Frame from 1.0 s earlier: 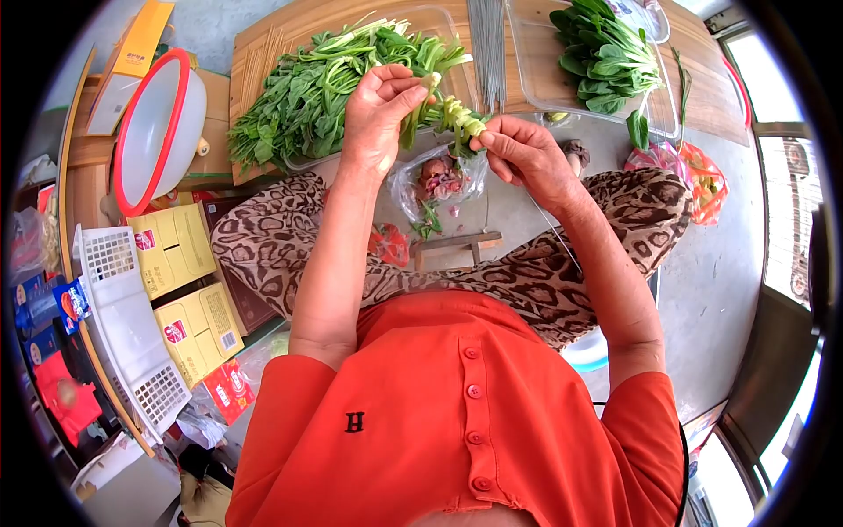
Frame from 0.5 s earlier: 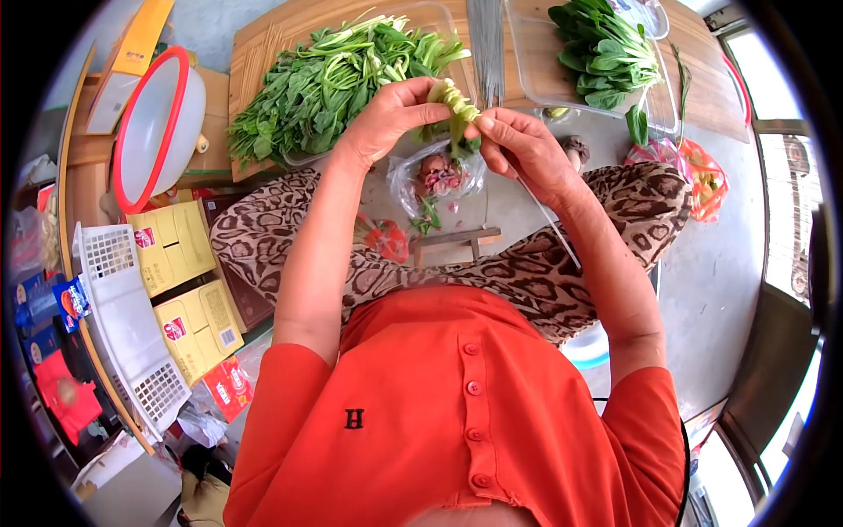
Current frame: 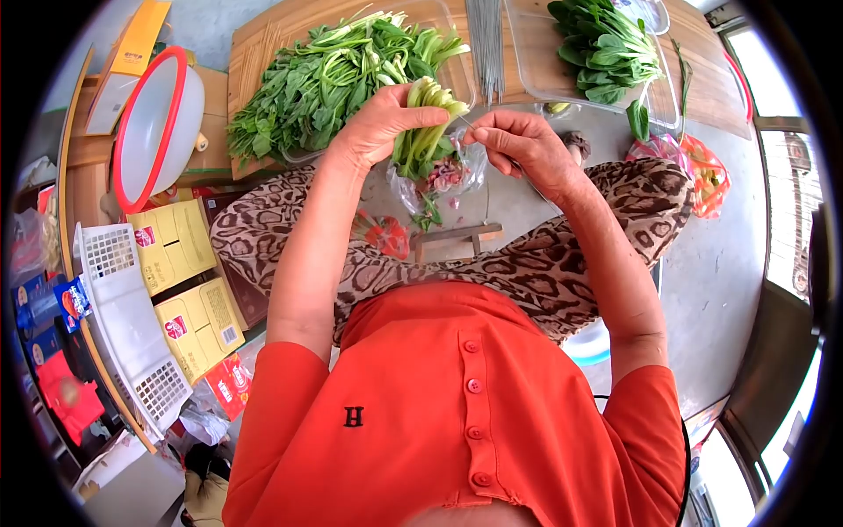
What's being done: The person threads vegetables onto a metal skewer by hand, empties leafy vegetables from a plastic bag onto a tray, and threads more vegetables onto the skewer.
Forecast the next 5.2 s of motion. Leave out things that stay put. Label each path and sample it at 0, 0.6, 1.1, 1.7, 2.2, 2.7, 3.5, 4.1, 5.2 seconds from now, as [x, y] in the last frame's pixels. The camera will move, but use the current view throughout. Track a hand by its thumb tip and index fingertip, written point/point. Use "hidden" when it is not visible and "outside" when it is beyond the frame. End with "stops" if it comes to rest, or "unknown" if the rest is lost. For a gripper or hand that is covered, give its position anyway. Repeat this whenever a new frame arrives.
metal skewer with threaded greens: [450, 108] [457, 117] [458, 115] [516, 79] [513, 75] [495, 83] [475, 102] [460, 115] [456, 118]
left hand: [446, 115]/[447, 103] [458, 128]/[463, 112] [440, 104]/[452, 99] [428, 96]/[431, 91] [408, 74]/[400, 69] [359, 80]/[358, 83] [368, 80]/[372, 75] [386, 72]/[394, 66] [384, 76]/[390, 71]
right hand: [480, 130]/[469, 142] [477, 133]/[469, 144] [479, 130]/[471, 143] [535, 93]/[519, 102] [533, 93]/[517, 103] [518, 98]/[502, 110] [496, 116]/[485, 129] [482, 130]/[474, 143] [477, 133]/[469, 146]

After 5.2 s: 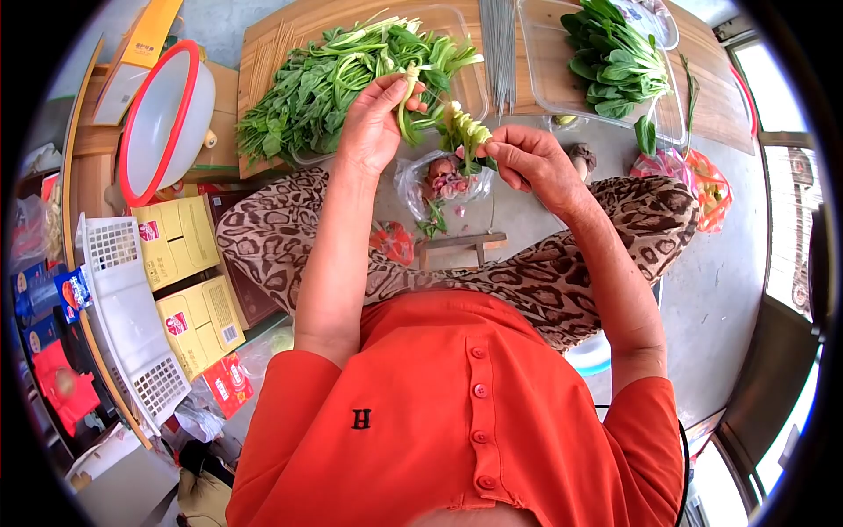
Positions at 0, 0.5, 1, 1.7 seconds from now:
metal skewer with threaded greens: [472, 129] [472, 132] [473, 125] [537, 75]
pale green vegetable stalk: [404, 105] [399, 108] [425, 120] hidden
left hand: [401, 83]/[407, 78] [401, 87]/[407, 80] [432, 101]/[438, 94] [415, 75]/[417, 70]
right hand: [491, 145]/[483, 157] [491, 148]/[484, 161] [493, 143]/[482, 156] [558, 100]/[543, 107]

